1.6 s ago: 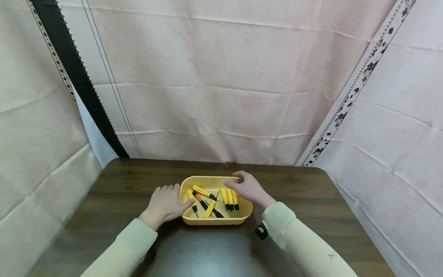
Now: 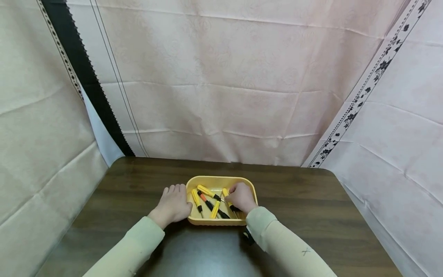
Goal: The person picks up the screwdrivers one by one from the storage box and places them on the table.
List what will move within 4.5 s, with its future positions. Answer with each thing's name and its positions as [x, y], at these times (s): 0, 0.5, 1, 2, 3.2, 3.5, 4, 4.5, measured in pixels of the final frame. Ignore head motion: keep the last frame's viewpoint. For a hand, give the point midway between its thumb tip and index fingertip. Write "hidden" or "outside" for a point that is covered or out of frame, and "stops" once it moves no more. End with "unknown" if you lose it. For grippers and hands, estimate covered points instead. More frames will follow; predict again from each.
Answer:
yellow and black screwdriver: [229, 202] [229, 201] [228, 194] [245, 181] [273, 194] [272, 196] stops
right hand: [227, 198] [226, 197] [226, 191] [242, 175] [271, 190] [270, 193] stops

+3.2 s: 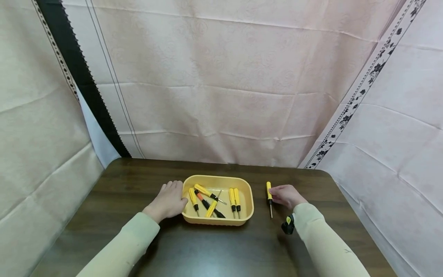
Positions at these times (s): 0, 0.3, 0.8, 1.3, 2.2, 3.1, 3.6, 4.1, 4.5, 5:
right hand: [268, 191] [266, 194] [267, 194] [267, 195] [267, 194] [247, 179] [230, 189] [227, 194] [226, 195] [226, 198]

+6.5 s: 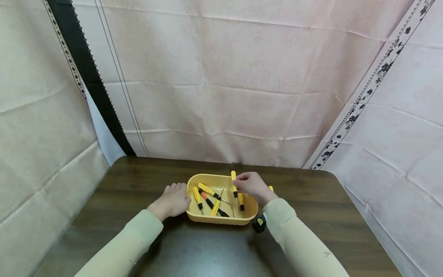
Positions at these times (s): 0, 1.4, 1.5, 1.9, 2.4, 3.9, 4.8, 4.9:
yellow and black screwdriver: [235, 185] [266, 181] [269, 183] [279, 190] [283, 198] stops
right hand: [232, 182] [264, 177] [267, 179] [276, 186] [280, 195] stops

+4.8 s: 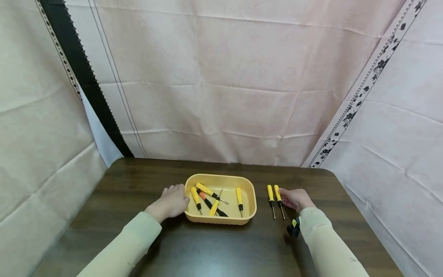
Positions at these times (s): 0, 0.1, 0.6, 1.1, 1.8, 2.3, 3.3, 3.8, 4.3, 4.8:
yellow and black screwdriver: [239, 200] [239, 200] [239, 200] [239, 200] [239, 200] [239, 200] [231, 201] stops
right hand: [278, 192] [279, 192] [277, 183] [256, 173] [233, 184] [229, 188] [232, 196] [229, 198] stops

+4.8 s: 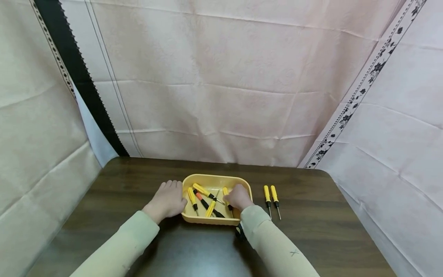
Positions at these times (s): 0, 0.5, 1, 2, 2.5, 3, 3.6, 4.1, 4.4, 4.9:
yellow and black screwdriver: [228, 200] [228, 200] [228, 194] [243, 179] [269, 184] [279, 191] [282, 195] stops
right hand: [226, 199] [226, 199] [226, 194] [240, 176] [266, 180] [277, 187] [279, 194] stops

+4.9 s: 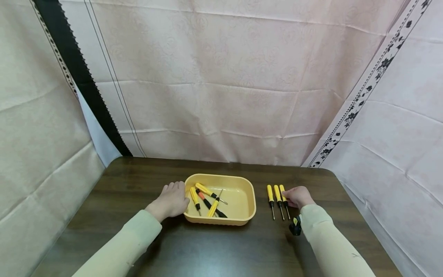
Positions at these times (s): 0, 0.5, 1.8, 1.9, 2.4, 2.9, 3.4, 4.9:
right hand: [282, 194] [282, 195] [285, 190] [285, 186] [266, 176] [235, 182] [219, 195] [217, 205]

